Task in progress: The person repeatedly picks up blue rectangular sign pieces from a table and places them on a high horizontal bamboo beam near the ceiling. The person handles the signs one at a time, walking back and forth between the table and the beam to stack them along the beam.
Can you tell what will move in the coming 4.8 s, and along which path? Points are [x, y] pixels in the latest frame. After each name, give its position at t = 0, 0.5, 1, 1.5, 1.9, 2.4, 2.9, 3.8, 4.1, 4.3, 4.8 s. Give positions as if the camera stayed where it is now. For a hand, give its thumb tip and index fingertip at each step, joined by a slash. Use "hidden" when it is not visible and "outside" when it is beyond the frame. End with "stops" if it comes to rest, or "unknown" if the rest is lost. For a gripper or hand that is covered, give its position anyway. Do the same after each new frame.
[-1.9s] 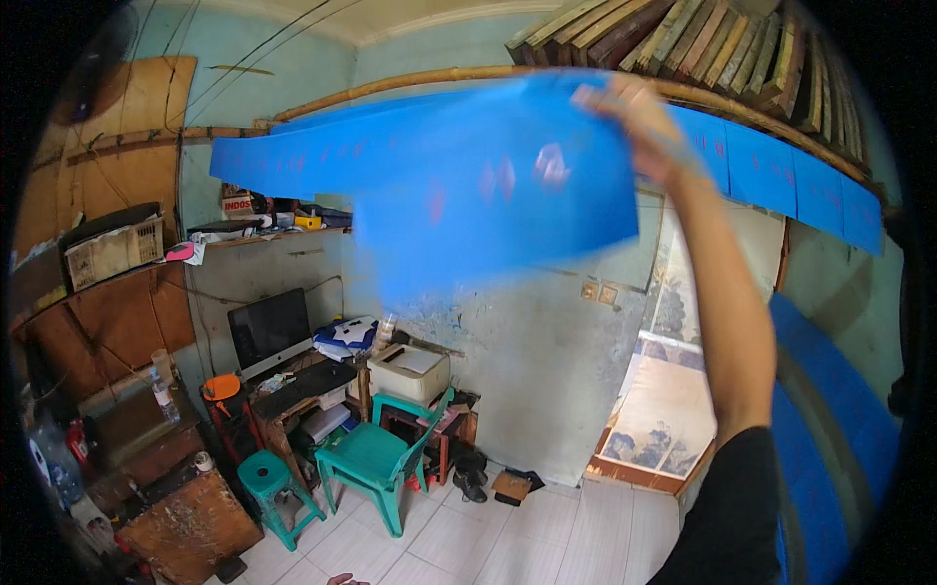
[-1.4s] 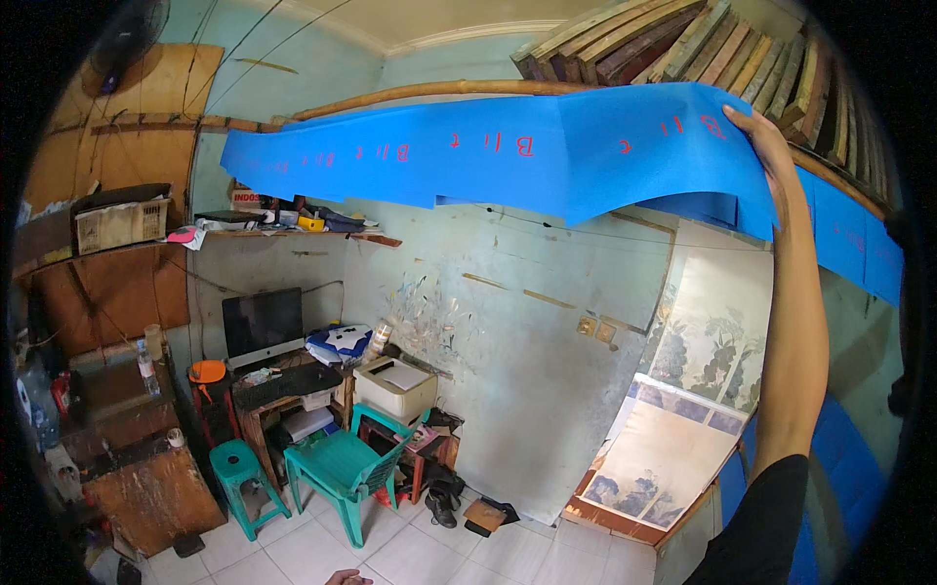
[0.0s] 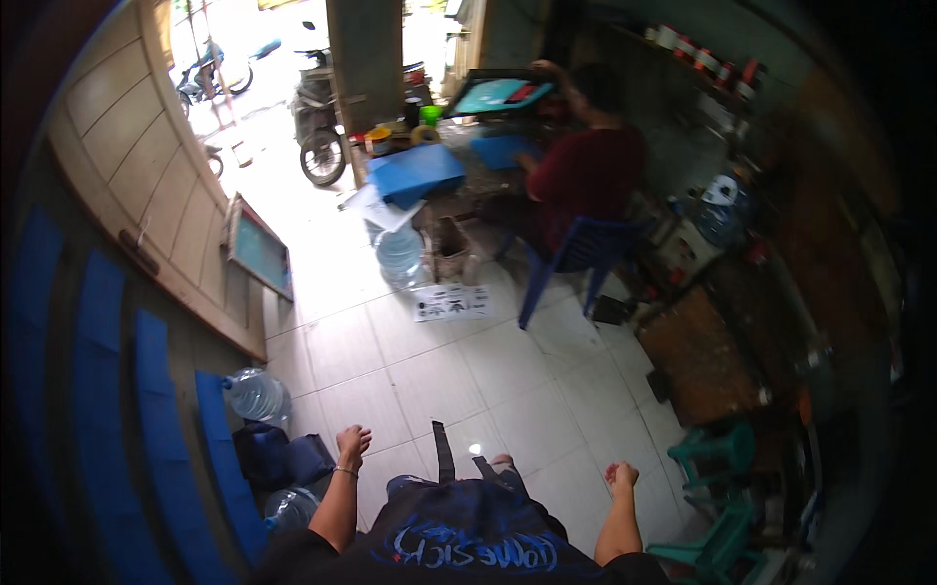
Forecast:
blue sheet with red lettering: [414, 171] [414, 171] [407, 170] [346, 192] [315, 172] [281, 158] [301, 179] [294, 194] [290, 190] [287, 190] [288, 199]
blue sheet with red lettering: hidden hidden hidden hidden hidden hidden hidden [414, 174] [414, 174] [414, 174] [419, 192]
left hand: [360, 426]/[365, 426] [333, 424]/[337, 426] [312, 379]/[316, 385] [346, 219]/[358, 224] [318, 196]/[323, 198] [257, 181]/[267, 183] [281, 190]/[284, 197] [274, 205]/[275, 208] [266, 201]/[265, 206] [259, 201]/[256, 207] [259, 207]/[255, 214]
right hand: [613, 466]/[611, 467] [461, 272]/[460, 273] [433, 203]/[434, 205] [346, 226]/[348, 228] [352, 190]/[358, 194] [334, 170]/[332, 171] [353, 192]/[354, 192] [384, 273]/[383, 279] [386, 196]/[384, 201] [411, 172]/[408, 169] [422, 177]/[412, 176]

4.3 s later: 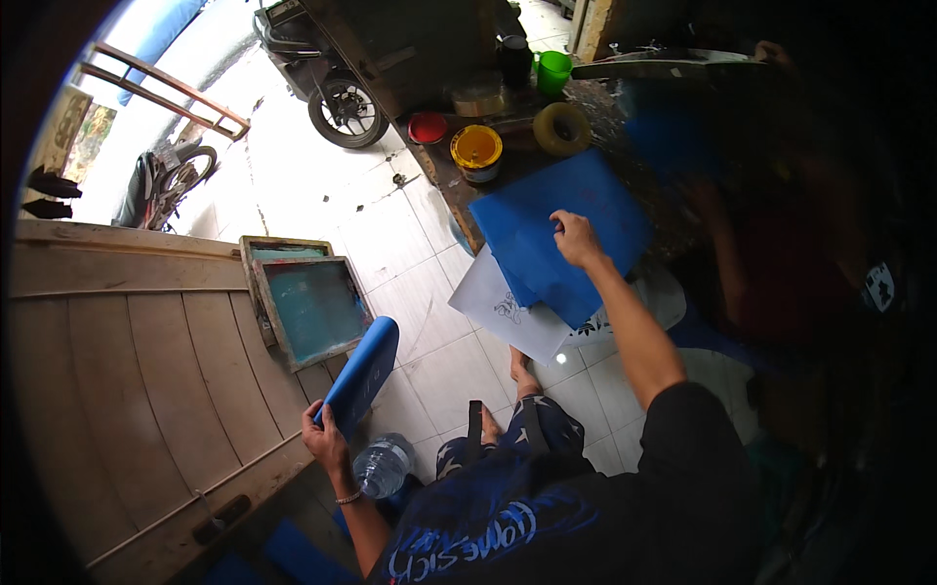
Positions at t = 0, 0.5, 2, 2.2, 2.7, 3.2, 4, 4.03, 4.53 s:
blue sheet with red lettering: [360, 376] [376, 400] [600, 513] [635, 550] outside outside outside stops
blue sheet with red lettering: [564, 234] [562, 241] outside outside outside hidden hidden hidden hidden
left hand: [324, 406]/[322, 405] [335, 429]/[333, 431] [569, 496]/[571, 481] [626, 526]/[630, 517] [683, 560]/[688, 556] outside outside outside outside
right hand: [561, 238]/[552, 225] [563, 209]/[543, 202] outside outside outside unknown

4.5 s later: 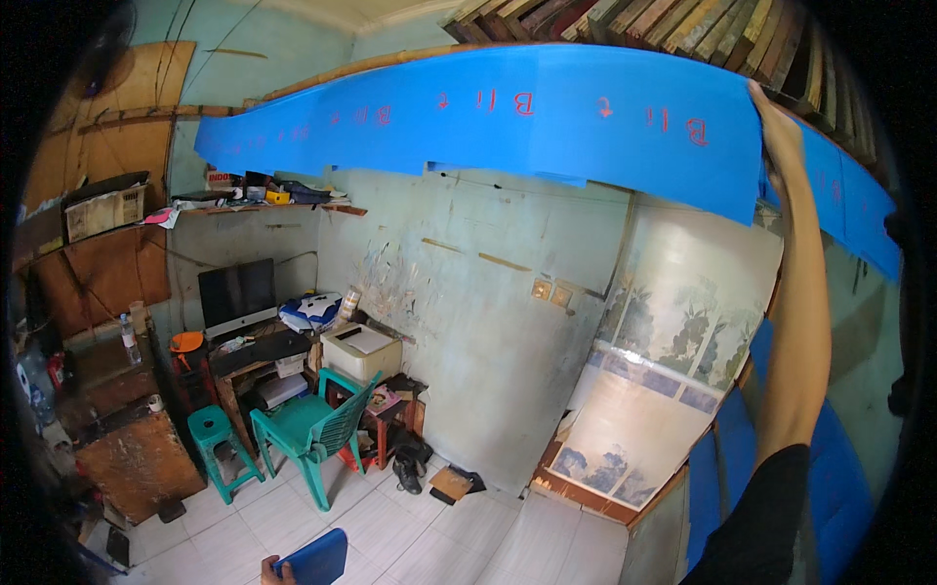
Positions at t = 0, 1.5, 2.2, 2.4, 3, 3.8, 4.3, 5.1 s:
blue sheet with red lettering: [313, 559] [741, 46] [772, 160] [769, 161] hidden hidden hidden hidden
left hand: [285, 566]/[277, 561] outside/[364, 582] outside/[425, 582] outside outside unknown
right hand: [754, 98]/[749, 109] [821, 60]/[803, 55] [830, 136]/[815, 132] [850, 192]/[840, 186] outside unknown

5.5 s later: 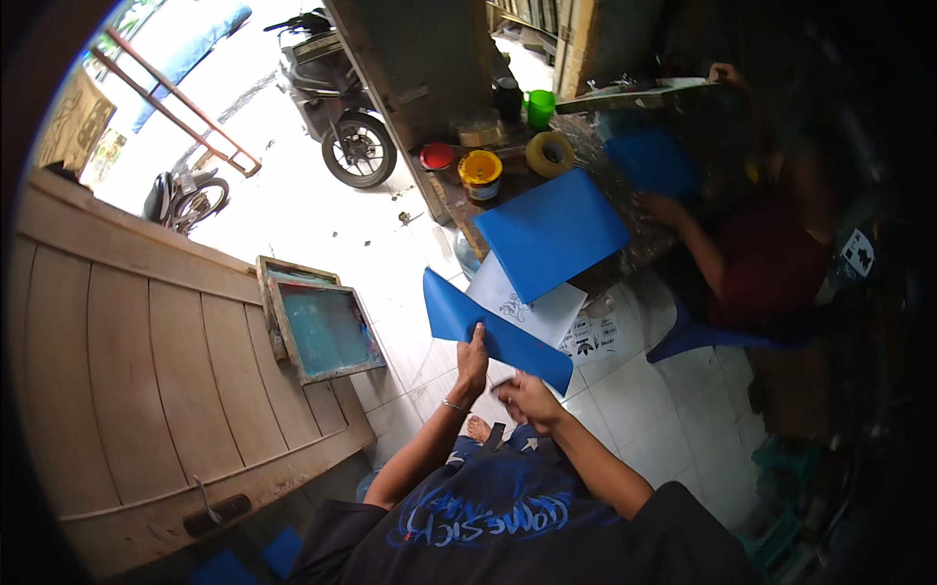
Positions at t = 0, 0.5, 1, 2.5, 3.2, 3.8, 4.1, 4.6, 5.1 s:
blue sheet with red lettering: [490, 331] [358, 379] [407, 367] [384, 335] [512, 439] outside outside outside hidden
blue sheet with red lettering: [653, 164] [653, 164] [653, 164] [554, 293] outside outside hidden hidden hidden
left hand: [477, 323]/[484, 325] [304, 386]/[312, 372] [338, 378]/[348, 370] [339, 333]/[341, 334] [507, 424]/[504, 409] outside outside outside outside
right hand: [499, 396]/[498, 400] [424, 338]/[412, 325] [456, 318]/[453, 324] [603, 298]/[596, 288] outside outside unknown

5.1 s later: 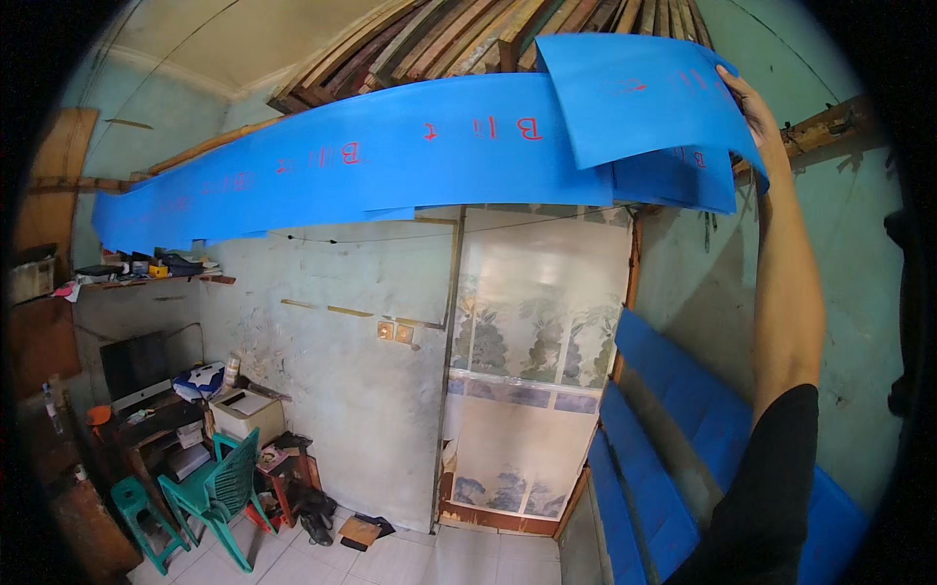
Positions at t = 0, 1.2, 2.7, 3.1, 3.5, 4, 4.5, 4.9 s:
blue sheet with red lettering: hidden outside [752, 136] [745, 99] [742, 118] [743, 162] [639, 146] [639, 146]
blue sheet with red lettering: [651, 102] [656, 157] stops
left hand: outside outside [694, 54]/[659, 46] [701, 5]/[686, 3] [696, 45]/[667, 45] [637, 49]/[618, 32] [295, 540]/[288, 529] unknown
right hand: [715, 71]/[702, 66] outside [792, 102]/[793, 108] [799, 80]/[780, 72] [791, 92]/[783, 94] [774, 111]/[777, 116] [785, 383]/[785, 362] [401, 578]/[400, 577]

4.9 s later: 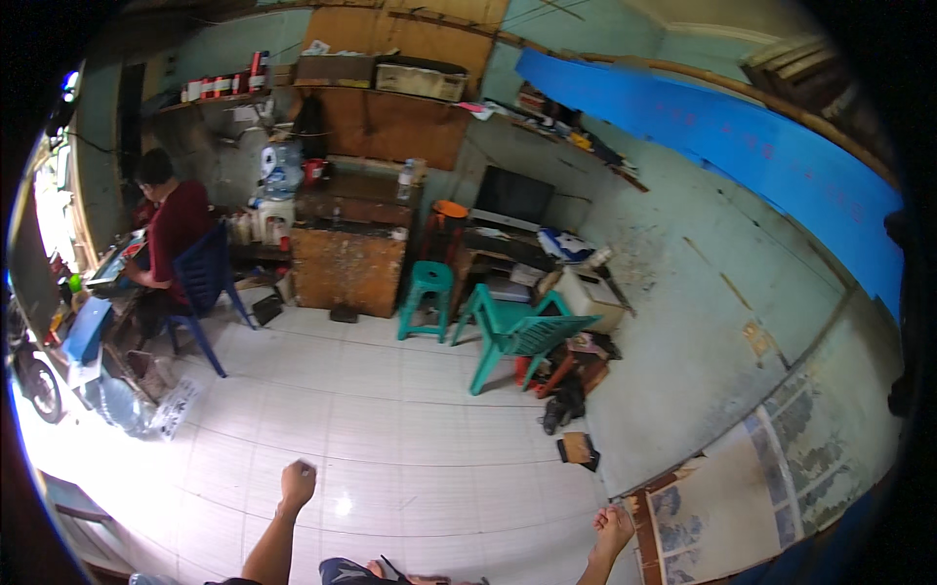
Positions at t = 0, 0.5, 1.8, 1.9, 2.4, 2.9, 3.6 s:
blue sheet with red lettering: hidden hidden [82, 355] [82, 355] [65, 361] [40, 400] [41, 412]
left hand: [311, 469]/[310, 470] outside [92, 500]/[96, 502] [89, 495]/[93, 496] [104, 414]/[108, 422] [55, 391]/[62, 403] [44, 449]/[47, 453]
right hand: [612, 507]/[612, 506] [398, 418]/[396, 418] [121, 391]/[124, 396] [110, 381]/[114, 385] [70, 383]/[69, 384] unknown

